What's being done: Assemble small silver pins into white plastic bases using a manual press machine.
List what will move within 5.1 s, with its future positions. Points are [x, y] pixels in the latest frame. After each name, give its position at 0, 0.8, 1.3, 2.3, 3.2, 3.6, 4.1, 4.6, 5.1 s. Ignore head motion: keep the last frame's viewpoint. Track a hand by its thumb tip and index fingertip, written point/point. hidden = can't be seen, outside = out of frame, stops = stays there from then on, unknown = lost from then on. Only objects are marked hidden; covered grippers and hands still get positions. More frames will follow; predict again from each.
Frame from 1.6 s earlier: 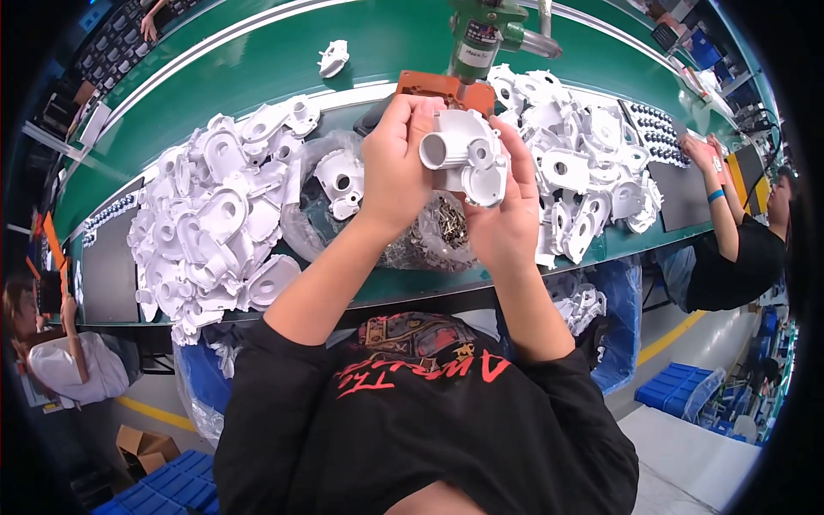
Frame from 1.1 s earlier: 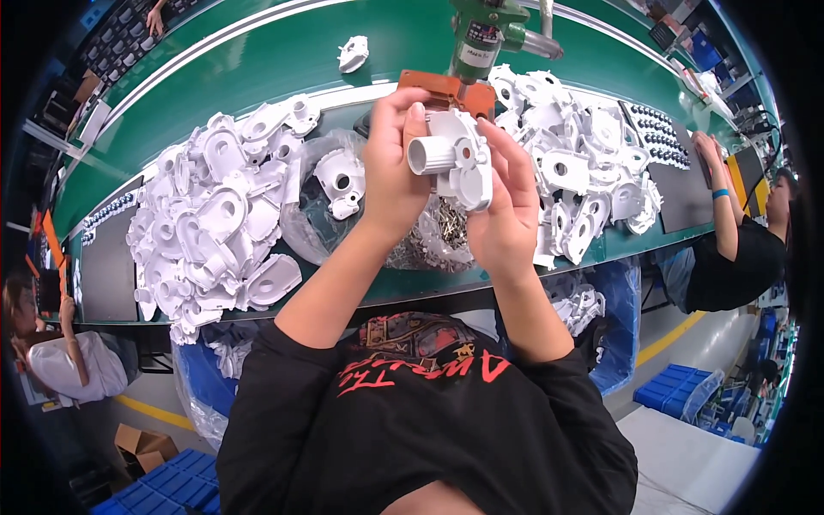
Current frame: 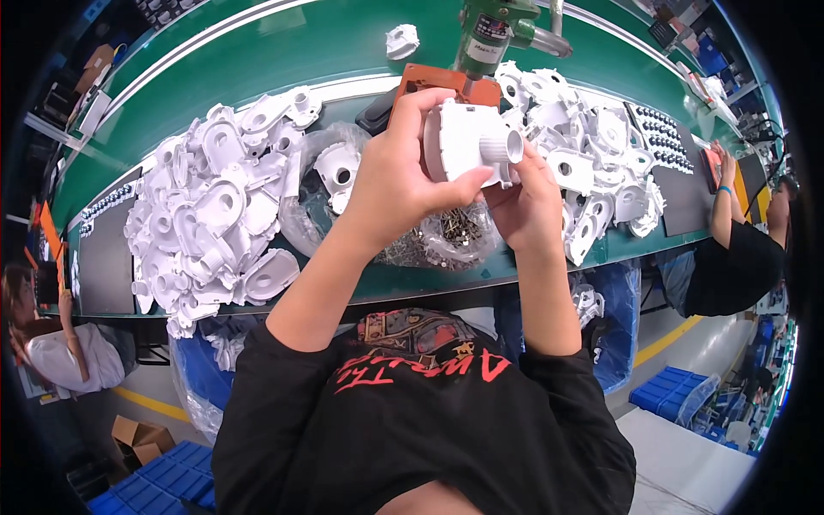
white plastic housing with tube: [469, 144] [465, 122] [449, 104] [438, 103] stops
small silver pin: hidden hidden hidden [451, 220] [466, 212] [521, 154] [489, 116] [484, 104] [467, 97]
left hand: [482, 180]/[452, 94] [442, 152]/[455, 123] [429, 110]/[431, 109] [305, 184]/[303, 186] [422, 67]/[413, 67] [448, 62]/[445, 62] [458, 73]/[458, 68] [458, 94]/[459, 85] [447, 77]/[445, 66]
right hand: [516, 145]/[495, 123] [501, 117]/[479, 119] [463, 242]/[453, 221] [457, 226]/[458, 215] [482, 212]/[481, 205] [531, 143]/[530, 139] [499, 106]/[496, 105] [491, 99]/[487, 99] [473, 97]/[472, 94]

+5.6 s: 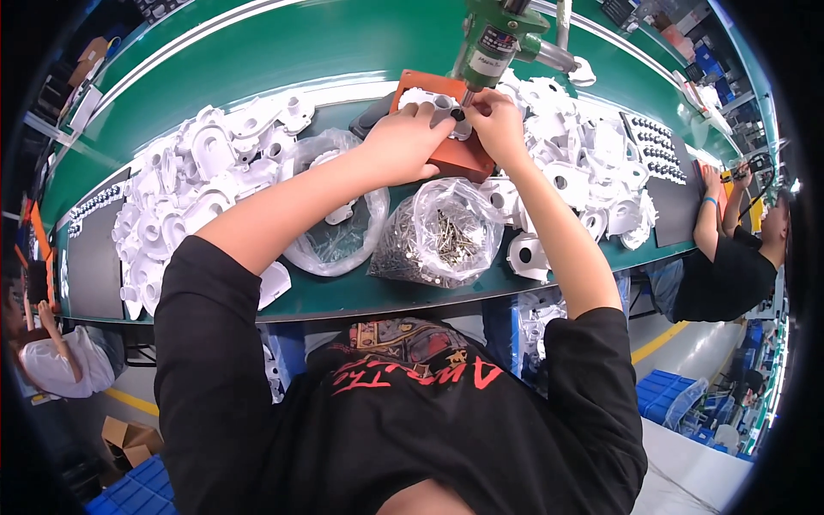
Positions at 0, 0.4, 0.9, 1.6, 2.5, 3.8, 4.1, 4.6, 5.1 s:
white plastic housing with tube: [435, 108] [431, 107] [437, 111] [438, 112] [441, 114] hidden [437, 53] stops
white plastic cover with tube: hidden hidden hidden hidden hidden [372, 55] [423, 139] [455, 144] [433, 94]
white plastic base: hidden hidden hidden hidden hidden [526, 159] [458, 156] [477, 156] [436, 99]
metal press lever: [564, 21] [564, 21] [564, 21] [596, 7] [566, 28] stops
left hand: [432, 167]/[446, 122] [431, 166]/[438, 122] [431, 150]/[435, 131] [431, 162]/[439, 133] [437, 119]/[431, 92] [354, 32]/[380, 37] [423, 103]/[453, 112] [424, 108]/[447, 118] [414, 112]/[414, 89]
right hand: [467, 107]/[473, 102] [468, 130]/[465, 110] [497, 139]/[480, 119] unknown

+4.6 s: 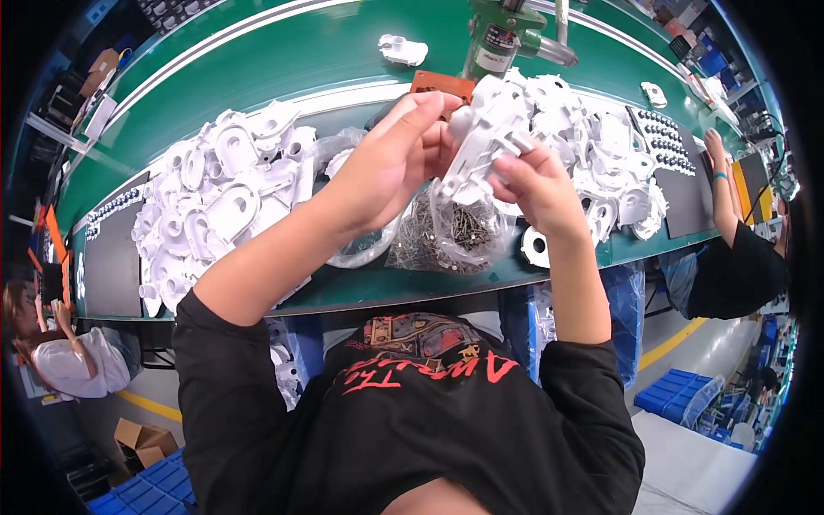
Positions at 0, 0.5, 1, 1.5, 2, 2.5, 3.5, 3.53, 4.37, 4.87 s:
white plastic cover with tube: [466, 131] [444, 91] [458, 105] [448, 108] [448, 108] [448, 108] [464, 113] [465, 114] [447, 108] [439, 108]
white plastic base: [487, 142] [447, 96] [462, 112] [451, 113] [448, 113] [448, 113] [467, 119] [467, 119] [450, 113] [442, 112]
small silver pin: hidden hidden hidden hidden [459, 204] [491, 175] [477, 105] [477, 104] hidden hidden
left hand: [435, 100]/[458, 110] [427, 109]/[426, 88] [440, 115]/[445, 112] [423, 119]/[429, 108] [329, 191]/[340, 179] [399, 102]/[394, 99] [447, 103]/[439, 90] [447, 114]/[440, 98] [453, 157]/[450, 123] [450, 157]/[448, 124]
right hand: [498, 158]/[480, 130] [477, 194]/[478, 175] [460, 227]/[459, 211] [460, 229]/[459, 214] [468, 210]/[468, 203] [503, 181]/[492, 173] [481, 103]/[480, 101] [480, 103]/[480, 100] [487, 132]/[482, 108] outside

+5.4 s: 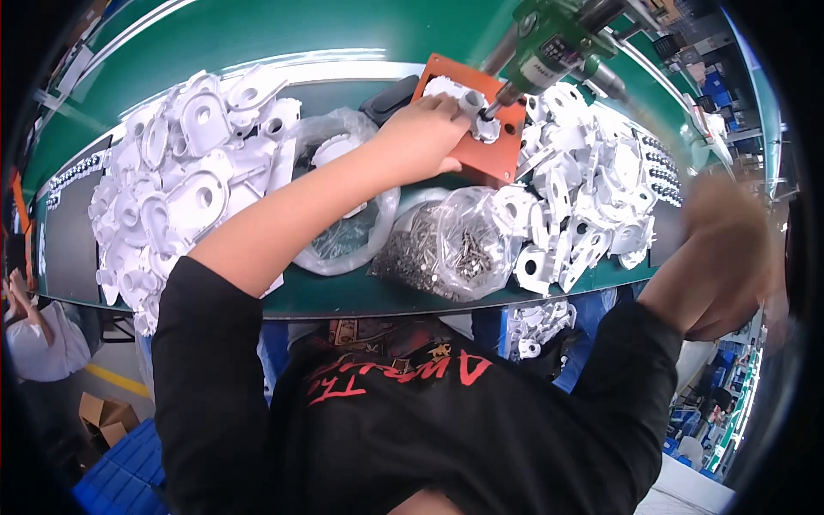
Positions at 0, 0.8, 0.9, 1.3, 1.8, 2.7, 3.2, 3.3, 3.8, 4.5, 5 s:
white plastic cover with tube: [466, 106] [502, 137] [522, 143] [443, 60] [407, 29] [407, 29] [407, 29] [407, 29] [407, 29] [407, 29] hidden
white plastic base: [469, 111] [504, 146] [522, 151] [440, 65] [407, 31] [407, 31] [407, 31] [407, 31] [407, 31] [407, 31] hidden
white plastic cover with tube: hidden hidden hidden hidden hidden [270, 240] [387, 235] [390, 240] [418, 238] [424, 196] [470, 102]
white plastic base: hidden hidden hidden hidden [581, 254] [571, 264] [439, 233] [439, 227] [436, 244] [426, 204] [473, 108]
metal press lever: [663, 135] [686, 108] [648, 95] [637, 78] [625, 61] stops
small black wheel: [485, 115] [494, 113] [499, 110] [409, 26] hidden hidden hidden hidden hidden hidden hidden
left hand: [455, 161]/[461, 122] [478, 109]/[481, 80] [465, 105]/[475, 77] [404, 36]/[411, 15] outside [244, 225]/[238, 221] [372, 278]/[369, 226] [393, 291]/[392, 238] [381, 273]/[400, 255] [380, 220]/[374, 208] [440, 102]/[450, 99]

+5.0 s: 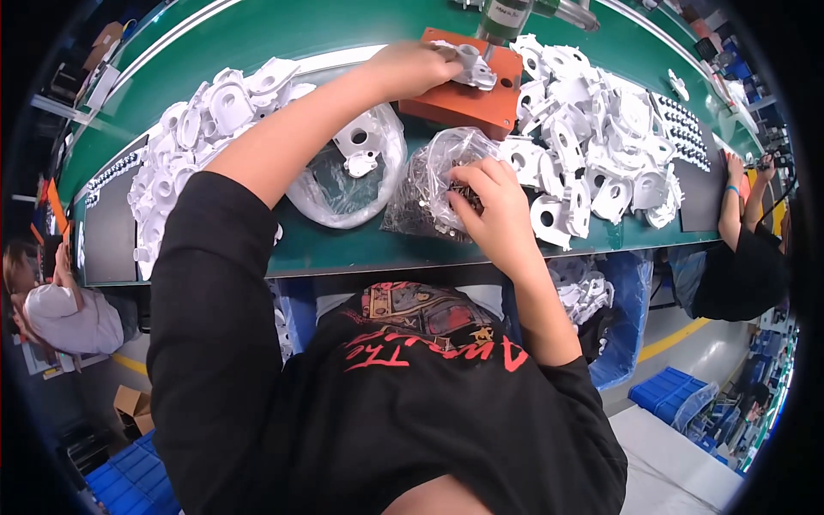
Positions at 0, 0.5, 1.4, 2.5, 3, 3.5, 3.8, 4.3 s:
small silver pin: hidden hidden [466, 173] [516, 80] [512, 66] [489, 65] stops
small black wheel: hidden hidden hidden [476, 34] [483, 63] [482, 71] stops
left hand: [437, 68]/[446, 65] [368, 112]/[371, 109] [330, 111]/[320, 108] [470, 28]/[456, 30] [478, 58]/[468, 53] [482, 49]/[478, 44] [463, 81]/[458, 53] [467, 120]/[458, 70]
right hand: [457, 195]/[457, 175] [457, 196]/[461, 185] [479, 185]/[474, 173] [531, 80]/[529, 74] [521, 66]/[519, 63] [493, 64]/[494, 61] stops

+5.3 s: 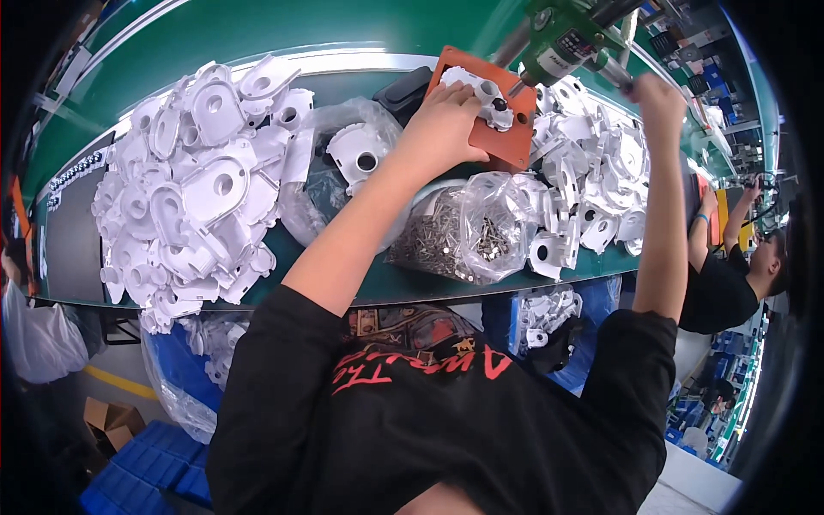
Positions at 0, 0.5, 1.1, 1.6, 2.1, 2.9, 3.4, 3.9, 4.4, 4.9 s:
white plastic cover with tube: [479, 97] [467, 96] [481, 93] [527, 113] [426, 22] [400, 19] stops
white plastic base: [482, 102] [470, 101] [483, 99] [529, 122] [425, 24] [400, 19] stops
white plastic cover with round hole: [360, 156] [360, 156] [360, 156] [360, 156] [360, 156] [362, 178] [423, 147] [449, 141] [447, 155] [510, 147]
white plastic base: hidden hidden hidden hidden [599, 229] [590, 228] [494, 219] [472, 186] [464, 198] [510, 159]
metal press lever: [630, 31] [616, 20] [616, 129] hidden hidden [647, 66] stops
left hand: [476, 153]/[473, 103] [473, 151]/[470, 101] [472, 152]/[468, 106] [476, 97]/[467, 71] [407, 19]/[389, 4] [357, 163]/[362, 143] [420, 121]/[417, 137] [437, 94]/[468, 122] [437, 108]/[469, 129] [477, 154]/[479, 142]

